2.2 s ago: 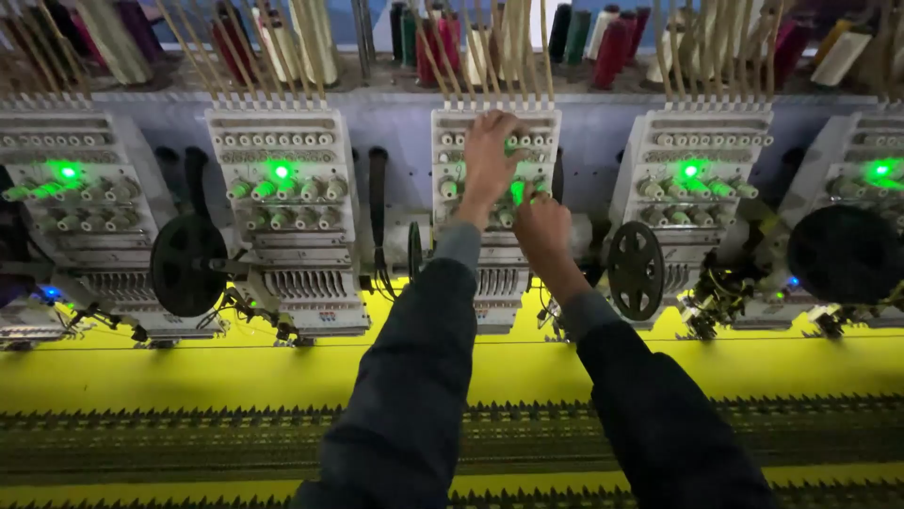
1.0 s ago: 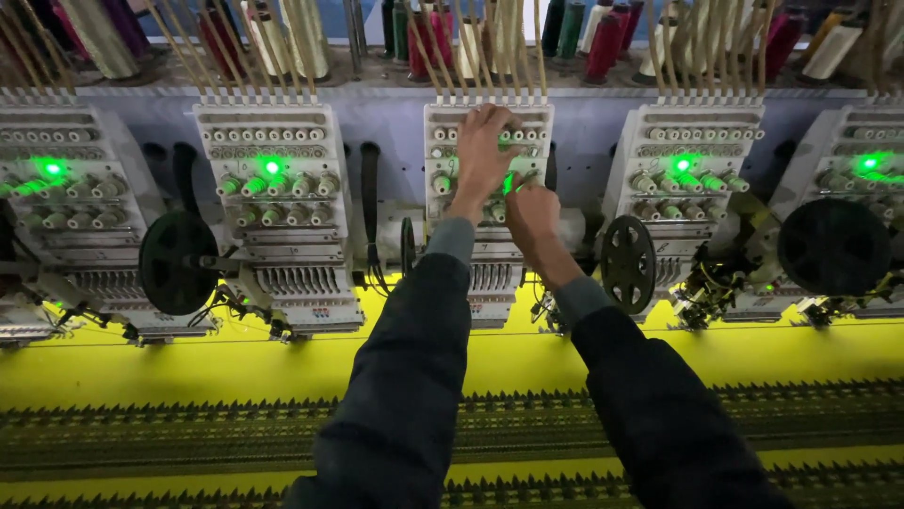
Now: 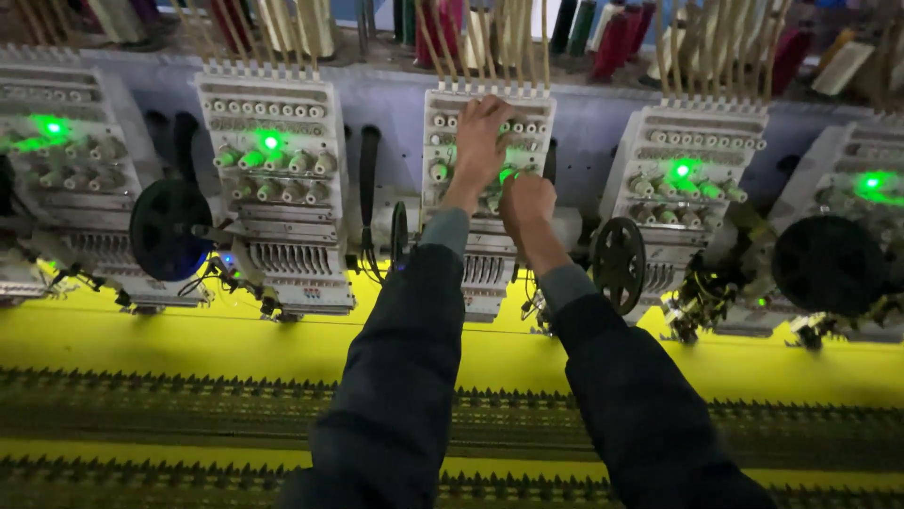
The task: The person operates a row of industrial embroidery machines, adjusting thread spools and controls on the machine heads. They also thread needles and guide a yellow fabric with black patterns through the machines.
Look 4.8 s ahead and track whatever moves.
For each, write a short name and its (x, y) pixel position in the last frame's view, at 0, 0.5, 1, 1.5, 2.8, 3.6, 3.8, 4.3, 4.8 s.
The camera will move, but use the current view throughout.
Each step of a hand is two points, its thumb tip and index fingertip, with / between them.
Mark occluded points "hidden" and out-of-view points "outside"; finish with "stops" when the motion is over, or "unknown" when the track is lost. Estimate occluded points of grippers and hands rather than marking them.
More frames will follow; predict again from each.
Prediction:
white tension knob: (527, 178) (520, 176) (525, 181) (528, 180) (425, 174) stops
white tension knob: (734, 194) (734, 194) (734, 194) (734, 194) (734, 194) (621, 186) stops
left hand: (516, 136)/(521, 120) (516, 132)/(516, 120) (526, 141)/(519, 123) (518, 137)/(520, 122) (501, 121)/(506, 118) (600, 136)/(612, 131) (591, 146)/(601, 133) (611, 141)/(605, 128) (598, 142)/(595, 129)
right hand: (514, 191)/(514, 200) (504, 190)/(508, 204) (511, 196)/(514, 194) (515, 197)/(513, 201) (641, 232)/(645, 232) (591, 210)/(608, 179) (582, 205)/(597, 177) (594, 198)/(598, 175) (590, 196)/(594, 178)

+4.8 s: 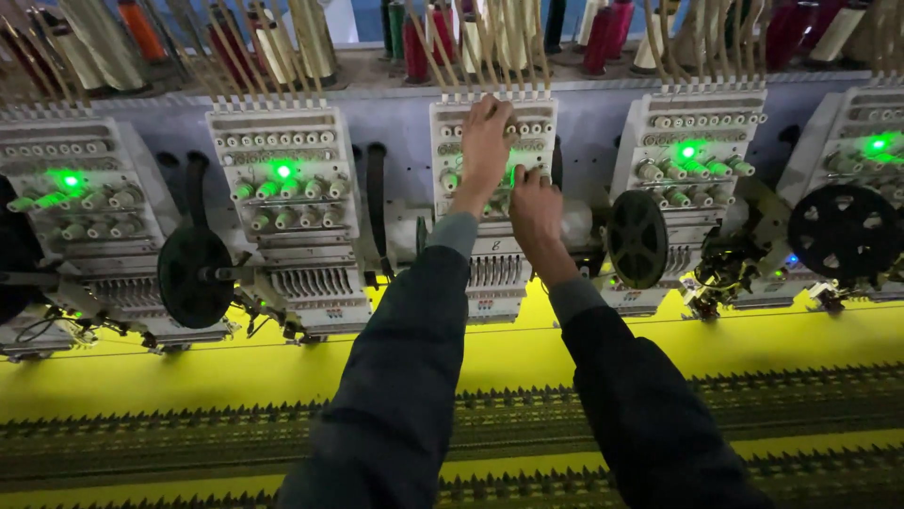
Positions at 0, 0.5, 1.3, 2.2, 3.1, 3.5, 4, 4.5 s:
left hand: (521, 135)/(512, 123) (528, 139)/(521, 124) (531, 136)/(524, 120) (532, 137)/(526, 119) (526, 140)/(524, 120) (533, 143)/(526, 121) (531, 135)/(531, 128) (534, 134)/(527, 121)
right hand: (521, 191)/(521, 172) (521, 186)/(523, 174) (528, 189)/(530, 170) (533, 189)/(532, 174) (534, 194)/(538, 170) (537, 197)/(536, 190) (531, 226)/(545, 207) (540, 213)/(544, 201)

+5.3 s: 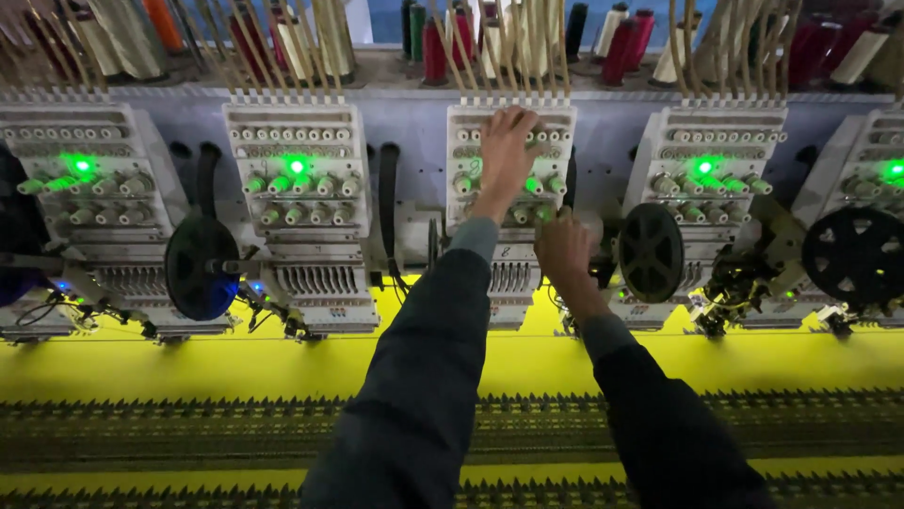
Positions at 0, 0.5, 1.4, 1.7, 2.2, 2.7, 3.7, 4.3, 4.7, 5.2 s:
white tension knob: (557, 185) (556, 187) (554, 187) (554, 188) (354, 185) (99, 181) stops
white tension knob: (759, 185) (759, 185) (759, 185) (759, 185) (759, 185) (759, 185) (759, 185) (759, 185) (443, 187) (432, 186)
left hand: (548, 149)/(540, 125) (546, 144)/(542, 134) (549, 141)/(543, 127) (543, 143)/(538, 128) (570, 161)/(577, 143) (632, 168)/(655, 132) (297, 144)/(282, 125) (291, 124)/(285, 120) (320, 138)/(304, 121) (326, 132)/(334, 115)
right hand: (538, 240)/(550, 232) (534, 209)/(548, 181) (547, 198)/(546, 198) (544, 202)/(542, 196) (585, 196)/(591, 178) (627, 202)/(637, 173) (331, 232)/(334, 216) (352, 207)/(366, 189) (339, 194)/(345, 180) (348, 202)/(357, 181)

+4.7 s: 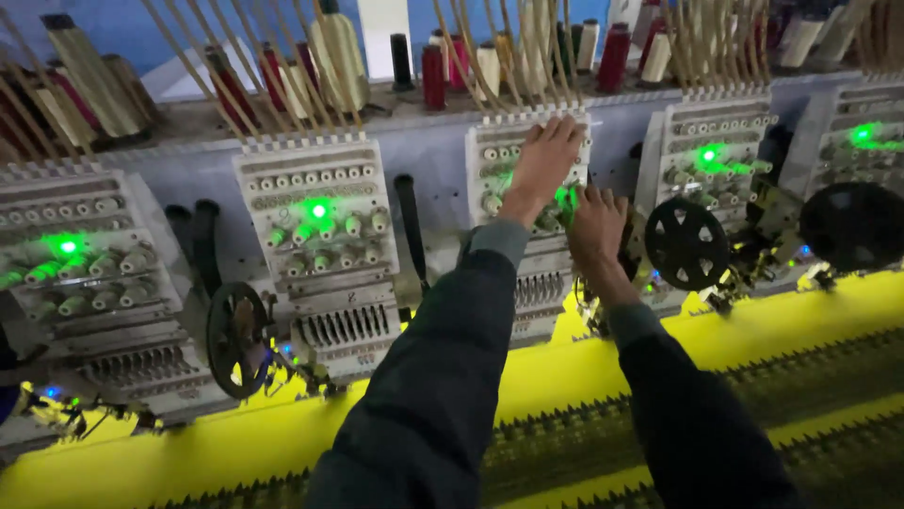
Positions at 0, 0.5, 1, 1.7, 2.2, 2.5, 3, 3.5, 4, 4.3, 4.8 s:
left hand: (576, 151)/(579, 135) (560, 147)/(574, 129) (558, 148)/(574, 117) (563, 153)/(564, 126) (552, 144)/(564, 133) (552, 136)/(554, 142) (561, 151)/(564, 125) (562, 142)/(568, 136) (569, 144)/(573, 134) stops
right hand: (565, 206)/(577, 191) (576, 212)/(570, 191) (573, 201)/(569, 194) (568, 210)/(571, 181) (565, 215)/(573, 187) (570, 217)/(575, 191) (571, 217)/(575, 188) (575, 212)/(591, 201) (562, 224)/(580, 231) (564, 225)/(586, 217) (564, 226)/(577, 233)

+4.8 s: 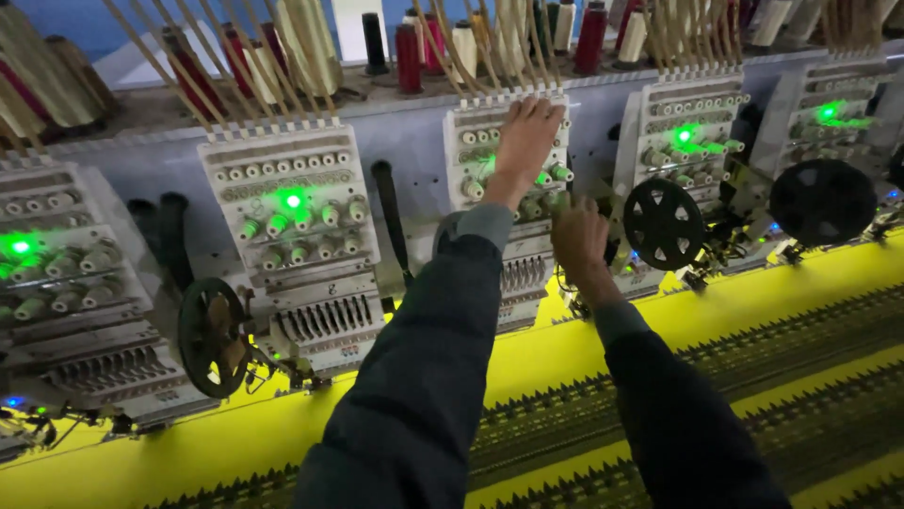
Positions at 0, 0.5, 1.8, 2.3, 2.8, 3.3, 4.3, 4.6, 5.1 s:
left hand: (552, 126)/(558, 117) (559, 129)/(563, 113) (701, 432)/(716, 380) outside outside unknown
right hand: (550, 209)/(563, 215) (558, 216)/(567, 202) (696, 448)/(722, 376) outside outside outside outside outside outside

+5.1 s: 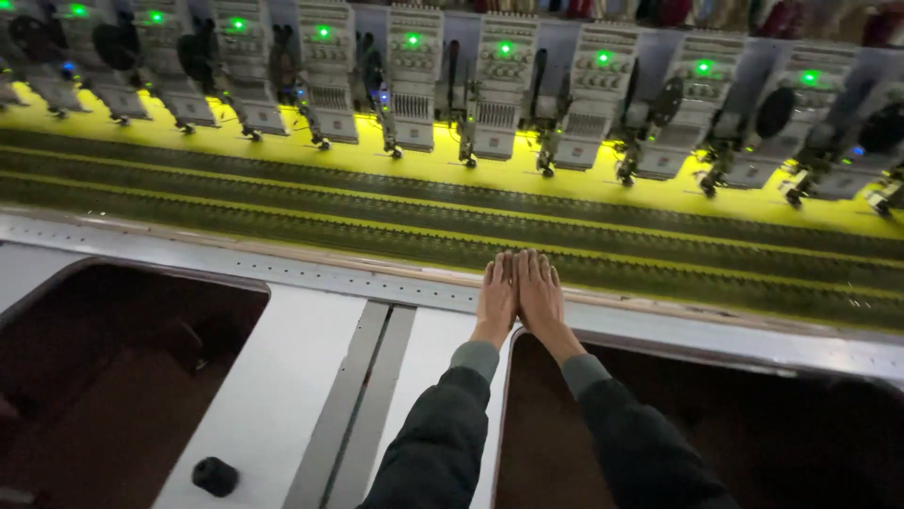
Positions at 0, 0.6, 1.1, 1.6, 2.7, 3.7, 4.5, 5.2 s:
left hand: (514, 290)/(519, 260) (525, 237)/(525, 212) (521, 170)/(528, 135) (514, 119)/(517, 99) (503, 97)/(505, 94) (506, 89)/(516, 88) (504, 90)/(508, 91) (508, 81)/(512, 84)
right hand: (520, 287)/(522, 251) (528, 238)/(529, 210) (533, 170)/(529, 146) (526, 125)/(520, 100) (507, 59)/(514, 57) (517, 70)/(519, 69) (521, 77)/(523, 81) (521, 31)/(516, 25)

